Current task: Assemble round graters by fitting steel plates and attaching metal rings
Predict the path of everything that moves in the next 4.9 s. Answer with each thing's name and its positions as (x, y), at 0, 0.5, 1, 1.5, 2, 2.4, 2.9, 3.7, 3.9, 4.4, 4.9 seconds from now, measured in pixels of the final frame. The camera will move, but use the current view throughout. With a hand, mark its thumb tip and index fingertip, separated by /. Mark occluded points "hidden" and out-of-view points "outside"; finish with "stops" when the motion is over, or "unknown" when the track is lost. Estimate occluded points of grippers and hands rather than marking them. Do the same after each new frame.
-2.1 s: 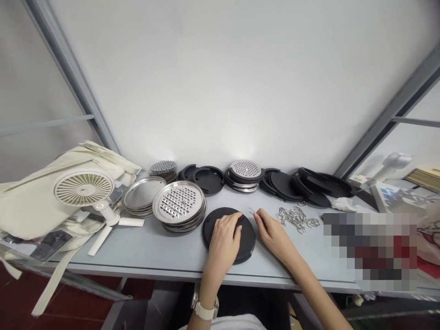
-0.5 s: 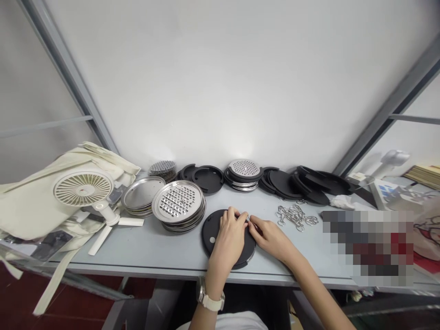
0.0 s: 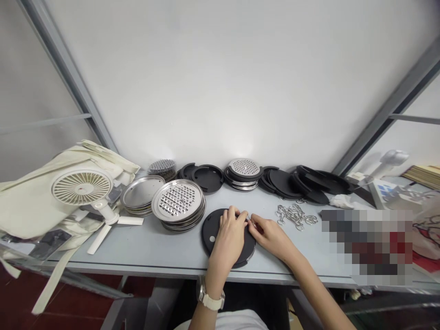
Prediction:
right hand: (250, 223)/(254, 231) (251, 220)/(252, 230) (251, 221)/(253, 230) (251, 220)/(251, 229) (250, 220)/(251, 229) (250, 221)/(251, 228) (251, 219)/(252, 226) (250, 221)/(251, 229) (253, 219)/(254, 226) (252, 215)/(250, 220) (249, 220)/(247, 226)

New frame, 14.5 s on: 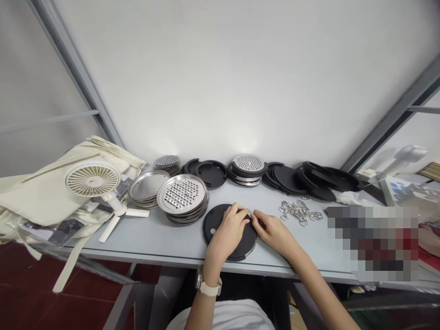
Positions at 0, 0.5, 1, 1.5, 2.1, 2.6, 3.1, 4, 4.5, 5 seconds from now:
left hand: (248, 219)/(255, 214) (248, 219)/(255, 214) (247, 218)/(250, 213) (247, 219)/(252, 212) (246, 218)/(253, 211) (245, 218)/(253, 211) (246, 218)/(253, 211) (246, 219)/(252, 211) (246, 218)/(251, 213) (245, 218)/(253, 204)

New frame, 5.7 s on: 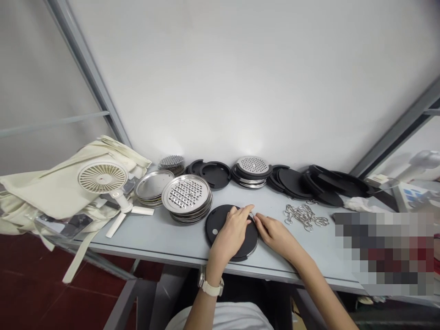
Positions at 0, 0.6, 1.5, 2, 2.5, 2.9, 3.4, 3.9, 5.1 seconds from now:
left hand: (250, 219)/(258, 207) (250, 220)/(258, 210) (250, 220)/(256, 214) (249, 220)/(254, 213) (249, 220)/(255, 213) (250, 220)/(256, 213) (248, 220)/(254, 212) (248, 220)/(254, 213) (249, 223)/(252, 217)

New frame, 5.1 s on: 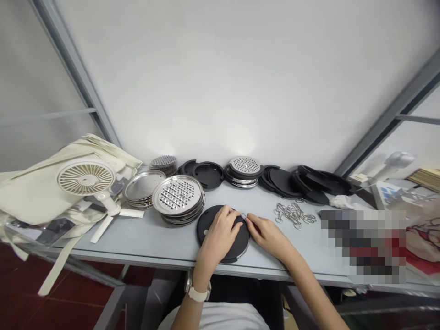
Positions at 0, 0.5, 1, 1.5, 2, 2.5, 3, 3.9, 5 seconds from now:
left hand: (241, 223)/(244, 217) (257, 247)/(246, 214) (236, 224)/(244, 214) stops

